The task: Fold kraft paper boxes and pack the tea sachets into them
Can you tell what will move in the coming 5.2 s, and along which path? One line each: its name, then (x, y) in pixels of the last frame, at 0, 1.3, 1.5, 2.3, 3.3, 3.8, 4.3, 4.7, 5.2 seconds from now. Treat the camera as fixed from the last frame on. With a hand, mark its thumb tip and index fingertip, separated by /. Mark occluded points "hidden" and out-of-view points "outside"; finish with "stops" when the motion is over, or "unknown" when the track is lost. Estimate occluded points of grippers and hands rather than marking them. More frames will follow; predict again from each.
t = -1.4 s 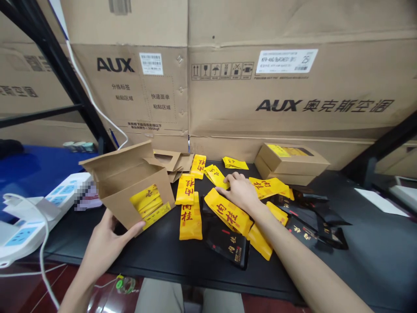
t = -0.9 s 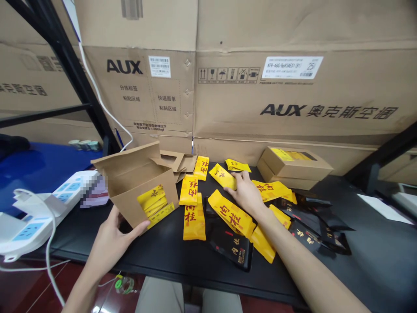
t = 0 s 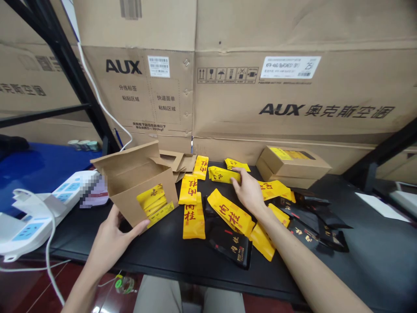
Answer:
yellow tea sachet: (224, 176) (129, 183) (131, 187) (127, 190) hidden hidden hidden hidden hidden
yellow tea sachet: (237, 165) (237, 165) (237, 165) hidden (228, 167) (231, 173) (231, 174) (229, 175) (227, 173)
right hand: (234, 178)/(232, 170) (139, 174)/(132, 170) (142, 171)/(133, 171) (123, 173)/(136, 185) (232, 178)/(233, 174) (232, 184)/(237, 182) (233, 184)/(238, 185) (236, 186)/(238, 187) (237, 182)/(238, 180)

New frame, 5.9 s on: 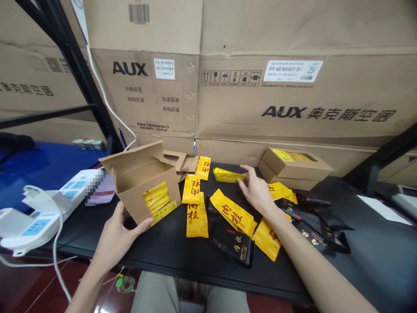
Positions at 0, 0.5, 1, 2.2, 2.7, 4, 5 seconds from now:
kraft paper window box: (145, 184) (148, 187) (150, 195) (148, 190) (147, 196) (150, 194) (242, 165)
yellow tea sachet: (229, 176) (164, 157) hidden hidden hidden hidden hidden
left hand: (151, 215)/(138, 201) (152, 216)/(139, 201) (151, 216)/(139, 202) (138, 206)/(121, 183) (121, 187)/(109, 179) (126, 192)/(132, 182) (162, 177)/(161, 167)
right hand: (240, 179)/(240, 168) (193, 147)/(184, 144) (123, 172)/(116, 174) (159, 159)/(149, 149) (163, 170)/(161, 165) (161, 185)/(154, 172) (254, 170)/(264, 161)

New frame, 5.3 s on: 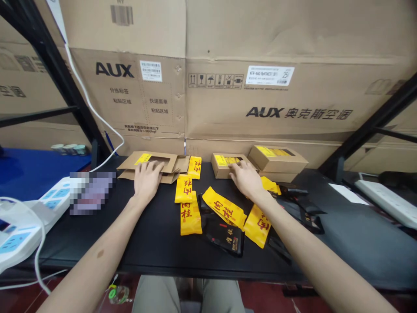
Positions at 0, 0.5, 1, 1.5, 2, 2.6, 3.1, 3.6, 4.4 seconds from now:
kraft paper window box: (229, 164) (237, 161) stops
kraft paper window box: (150, 162) (165, 156) (182, 154) (191, 158) (198, 157) (196, 155) (202, 162) (203, 157) (208, 157)
left hand: (160, 172)/(164, 165) (163, 169)/(172, 160) (185, 182)/(202, 177) (198, 191)/(209, 183) (178, 169)/(174, 163) (169, 161)/(174, 160) (182, 172)/(183, 160) (187, 182)/(186, 164) (183, 181)/(193, 169)
right hand: (232, 172)/(230, 167) (232, 168)/(230, 165) (211, 175)/(212, 168) (213, 177)/(224, 162) (228, 171)/(235, 155) (222, 178)/(218, 179) (230, 166)/(238, 158) (221, 184)/(225, 157) (226, 184)/(220, 175)

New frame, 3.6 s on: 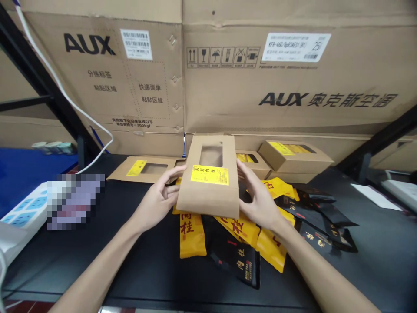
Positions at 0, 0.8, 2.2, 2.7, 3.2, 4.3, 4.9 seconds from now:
kraft paper window box: (210, 174) (213, 178) (209, 178) (209, 176) (211, 170) (107, 196) (108, 197)
left hand: (186, 191)/(185, 167) (181, 189)/(194, 175) (190, 200)/(189, 170) (191, 203)/(190, 173) (188, 197)/(183, 168) (127, 232)/(108, 208) (128, 236)/(104, 206)
right hand: (229, 193)/(234, 158) (236, 193)/(230, 184) (225, 199)/(223, 188) (225, 199)/(225, 191) (225, 195)/(231, 179) (225, 193)/(220, 191) (227, 190)/(222, 188)

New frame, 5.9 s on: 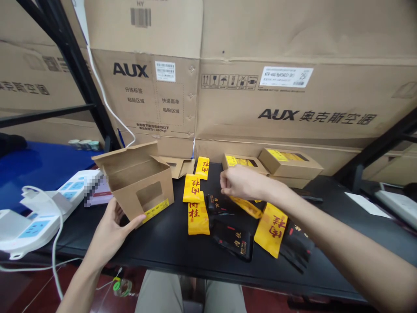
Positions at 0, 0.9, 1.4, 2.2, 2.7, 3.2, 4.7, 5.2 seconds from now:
kraft paper window box: (138, 183) (144, 192) (146, 187) (147, 184) (140, 184) (138, 185) (147, 186) (149, 188)
yellow tea sachet: (244, 205) (186, 203) (149, 202) (154, 202) (154, 202) (154, 202) hidden hidden
yellow tea sachet: (272, 230) (272, 230) (272, 230) (272, 230) (269, 229) (264, 218) hidden (149, 195)

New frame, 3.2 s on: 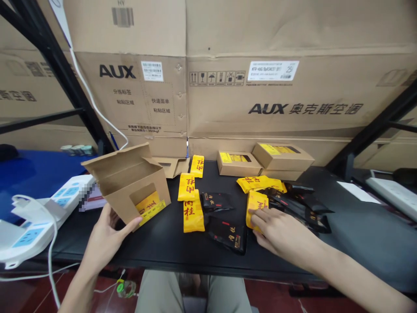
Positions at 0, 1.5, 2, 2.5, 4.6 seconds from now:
kraft paper window box: (131, 187) (140, 187) (142, 189) (140, 187) (137, 190)
yellow tea sachet: (257, 211) hidden (143, 196) (149, 194) (131, 185)

